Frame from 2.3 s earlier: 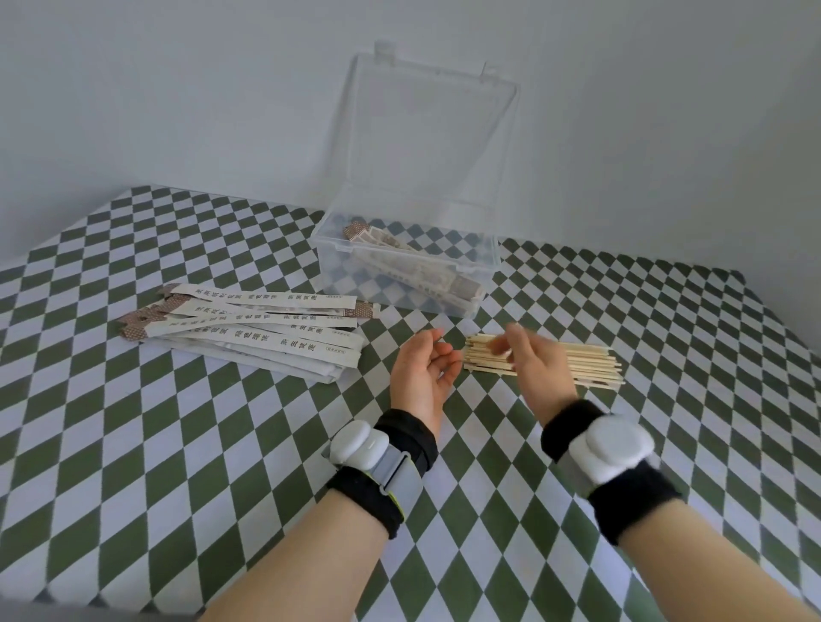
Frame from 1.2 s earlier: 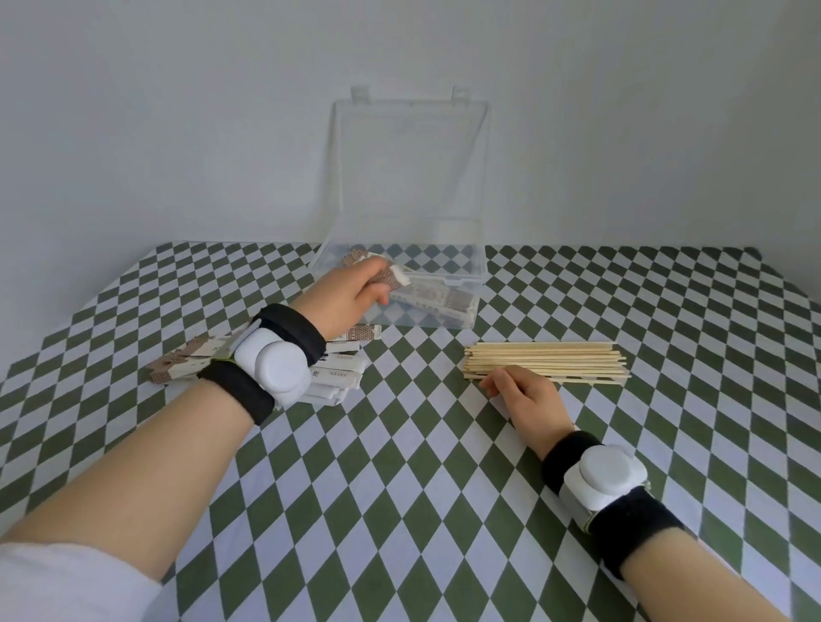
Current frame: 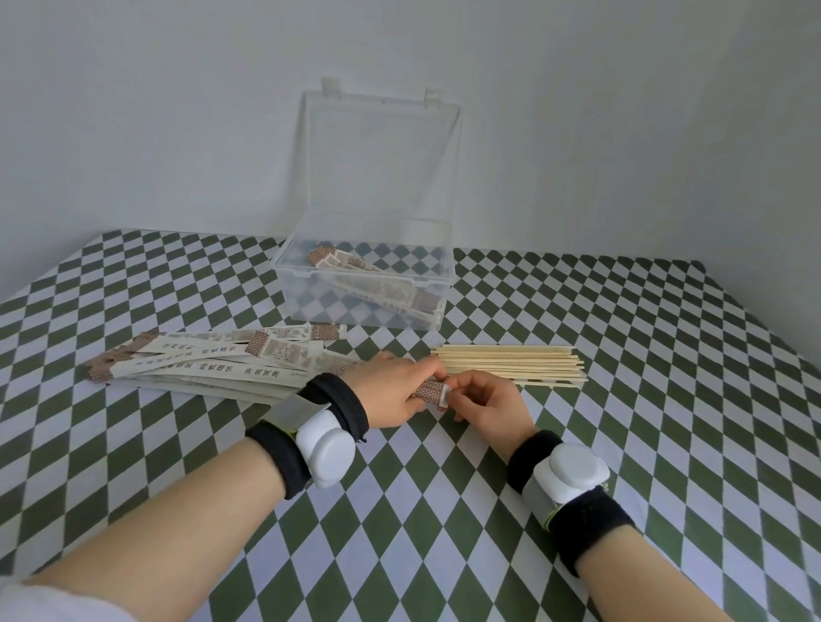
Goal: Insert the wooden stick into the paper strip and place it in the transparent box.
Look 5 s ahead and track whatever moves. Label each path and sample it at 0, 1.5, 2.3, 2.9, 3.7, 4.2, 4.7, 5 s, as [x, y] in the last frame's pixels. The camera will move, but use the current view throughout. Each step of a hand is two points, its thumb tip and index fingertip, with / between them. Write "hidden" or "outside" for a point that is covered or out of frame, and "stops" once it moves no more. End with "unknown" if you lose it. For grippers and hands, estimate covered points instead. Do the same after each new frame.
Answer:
printed paper chopstick sleeve: [336, 364] [332, 354] [327, 351] [327, 342] [319, 351] [322, 351] [341, 340] [352, 337]
pair of wooden chopsticks: hidden [500, 382] [496, 394] [481, 405] [471, 413] [482, 406] [484, 399] [476, 392]
left hand: [432, 398]/[447, 369] [358, 352]/[373, 356] [380, 359]/[374, 347] [363, 350]/[373, 351] [363, 353]/[368, 357] [362, 349]/[370, 354] [396, 354]/[398, 340] [416, 359]/[414, 347]
right hand: [445, 391]/[436, 390] [482, 377]/[478, 369] [475, 384]/[467, 382] [469, 396]/[474, 399] [446, 404]/[432, 381] [459, 412]/[441, 384] [466, 397]/[455, 373] [464, 395]/[459, 371]

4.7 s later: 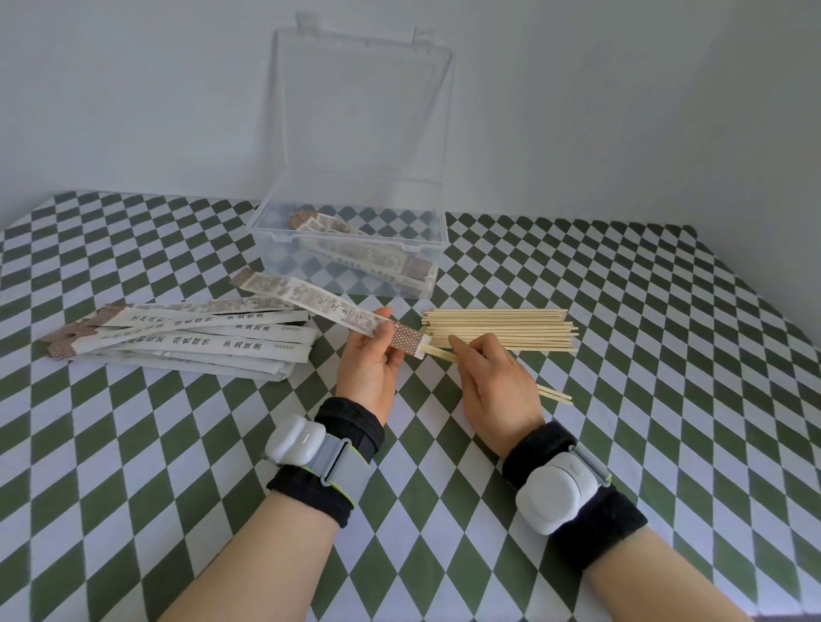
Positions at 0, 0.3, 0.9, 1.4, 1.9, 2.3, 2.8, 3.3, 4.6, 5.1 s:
printed paper chopstick sleeve: [331, 308] [342, 304] [345, 302] [352, 303] [345, 310] [346, 312] [357, 312] [363, 311] [348, 313] [375, 182]
pair of wooden chopsticks: [481, 368] [473, 361] [459, 354] [464, 352] [463, 346] [464, 348] [467, 350] hidden hidden hidden
left hand: [389, 322]/[391, 307] [411, 327]/[409, 315] [417, 329]/[413, 317] [405, 318]/[409, 309] [396, 317]/[400, 311] [400, 321]/[404, 316] [410, 322]/[414, 316] [415, 325]/[421, 318] [396, 314]/[401, 306] [362, 307]/[385, 299]
right hand: [463, 366]/[451, 341] [461, 364]/[456, 340] [466, 354]/[455, 350] [467, 351]/[460, 354] [484, 347]/[475, 355] [483, 343]/[470, 352] [474, 342]/[466, 359] [472, 346]/[462, 354] [446, 328]/[438, 330] [450, 216]/[451, 221]

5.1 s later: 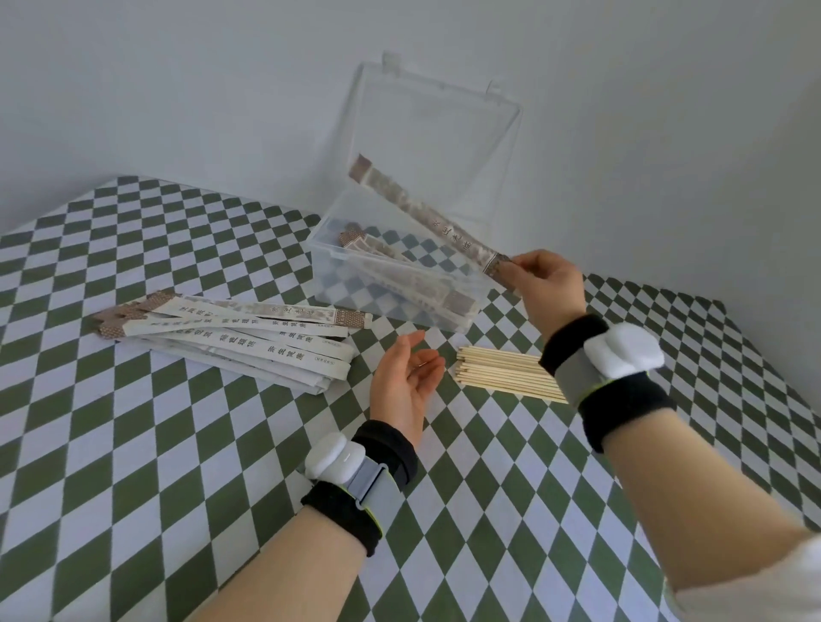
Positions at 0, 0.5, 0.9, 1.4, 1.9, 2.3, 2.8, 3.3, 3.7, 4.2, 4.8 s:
printed paper chopstick sleeve: [430, 219] [404, 272] stops
printed paper chopstick sleeve: [277, 312] [277, 312] [277, 312] [300, 322] [354, 306] [419, 354] [430, 343] [389, 326] [390, 344] [388, 342] [353, 350]
left hand: [404, 336]/[425, 332] [390, 341]/[415, 340] [394, 333]/[408, 332] [306, 318]/[306, 308] [374, 304]/[384, 293] [442, 364]/[452, 346] [435, 357]/[452, 362] [431, 347]/[446, 350] [419, 343]/[431, 355] [420, 345]/[433, 356] [379, 344]/[392, 353]
right hand: [501, 264]/[501, 268] [452, 248]/[459, 279] [503, 276]/[480, 280] [486, 383]/[473, 381] [481, 384]/[474, 374] [487, 392]/[479, 393] [488, 393]/[474, 393] [475, 403]/[459, 398] [471, 405]/[464, 411] [468, 408]/[468, 417] [512, 388]/[506, 381]

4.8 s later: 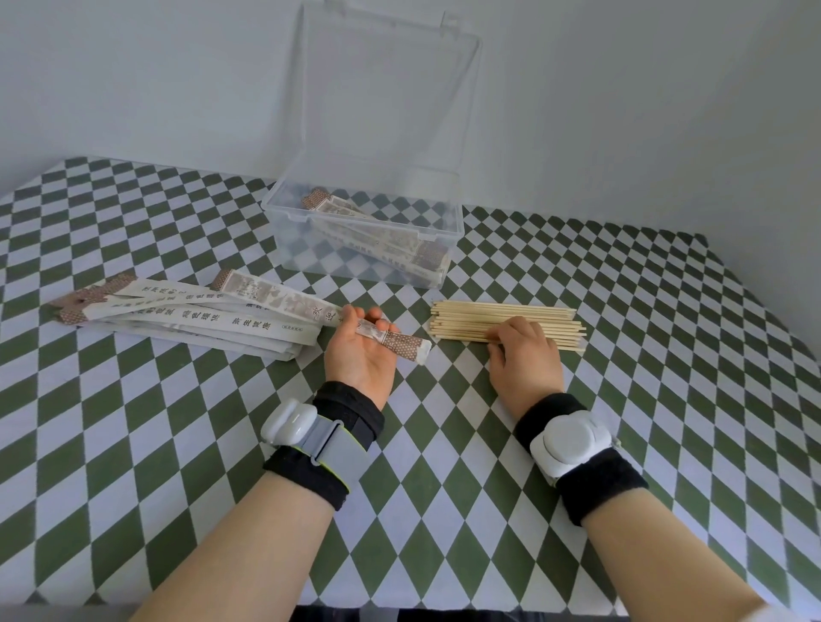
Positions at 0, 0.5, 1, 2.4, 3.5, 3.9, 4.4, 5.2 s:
printed paper chopstick sleeve: [321, 312] [322, 314] [323, 315] [327, 304] [343, 301] [353, 296] [358, 300] [385, 307]
pair of wooden chopsticks: [507, 341] [497, 357] [495, 351] [467, 366] [466, 337] [468, 341] [474, 339] hidden
left hand: [352, 305]/[364, 312] [356, 308]/[363, 312] [362, 308]/[367, 312] [383, 311]/[383, 304] [378, 302]/[386, 295] [391, 303]/[394, 294] [392, 303]/[402, 296] [401, 305]/[409, 300]
right hand: [494, 338]/[489, 332] [486, 347]/[478, 344] [491, 347]/[493, 346] [452, 361]/[440, 342] [488, 339]/[478, 336] [483, 338]/[469, 335] [486, 336]/[471, 340] [496, 341]/[469, 333]

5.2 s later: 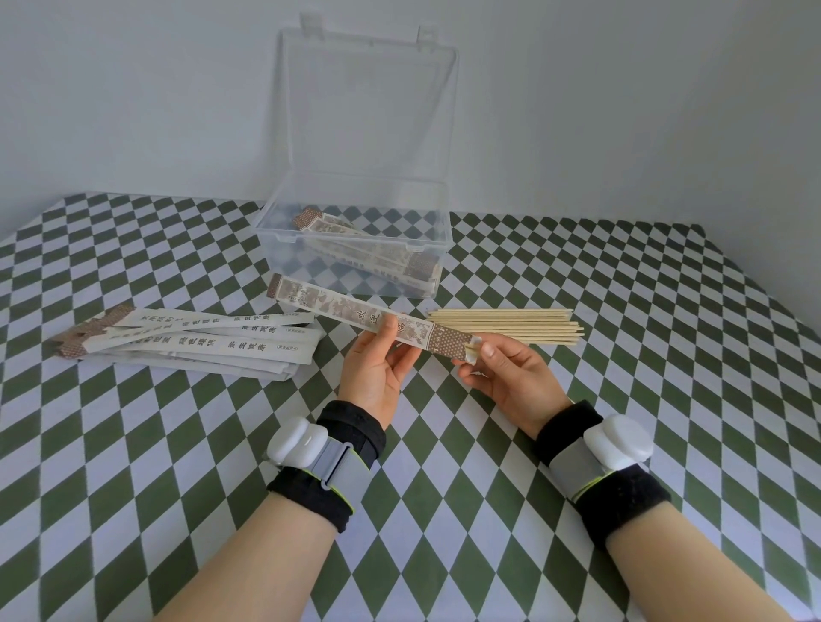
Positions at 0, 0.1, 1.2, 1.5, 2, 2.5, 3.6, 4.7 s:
printed paper chopstick sleeve: [375, 319] [377, 319] [356, 282] [382, 196] [365, 243] stops
printed paper chopstick sleeve: [190, 324] [190, 324] [190, 324] [190, 324] [190, 324] [190, 324] [258, 316] [337, 311]
left hand: [392, 316]/[400, 311] [395, 316]/[402, 311] [387, 315]/[399, 309] [361, 314]/[385, 308] [363, 318]/[386, 313] [354, 309]/[376, 306] [342, 289]/[348, 298] [386, 317]/[410, 310]
right hand: [485, 348]/[460, 341] [484, 350]/[460, 343] [449, 327]/[449, 323] [458, 220]/[459, 219] [406, 215]/[428, 252] [447, 221]/[424, 251] [448, 341]/[436, 344] [451, 348]/[447, 341]

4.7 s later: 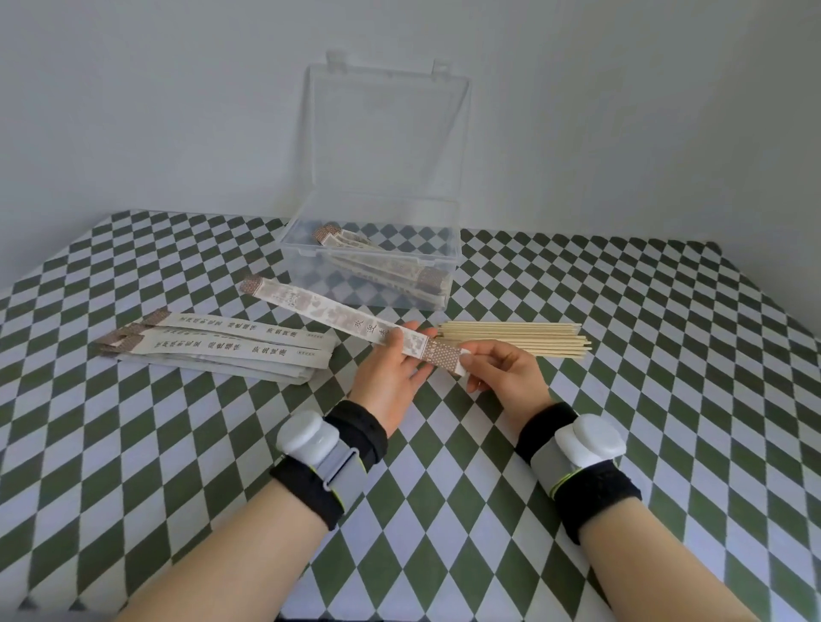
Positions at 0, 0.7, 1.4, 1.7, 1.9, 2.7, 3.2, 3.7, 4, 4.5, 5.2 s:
printed paper chopstick sleeve: [353, 321] [352, 316] [331, 330] [332, 329] [330, 330] [330, 331] [324, 333] [319, 337] [321, 324] [362, 313] [339, 318]
pair of wooden chopsticks: hidden hidden [512, 355] [513, 353] [509, 362] [498, 377] [495, 385] [509, 392] [506, 390] [497, 380] [469, 363]
left hand: [400, 328]/[423, 321] [390, 323]/[405, 335] [362, 330]/[381, 335] [364, 329]/[381, 334] [364, 329]/[380, 333] [375, 331]/[383, 332] [367, 332]/[376, 333] [364, 334]/[373, 335] [378, 327]/[383, 329] [432, 341]/[431, 331] [400, 327]/[396, 319]
right hand: [461, 358]/[456, 352] [444, 376]/[443, 366] [501, 351]/[495, 347] [498, 345]/[491, 345] [492, 351]/[481, 350] [487, 369]/[492, 371] [475, 376]/[466, 367] [479, 384]/[475, 384] [473, 380]/[465, 373] [482, 379]/[479, 354] [491, 365]/[486, 372]

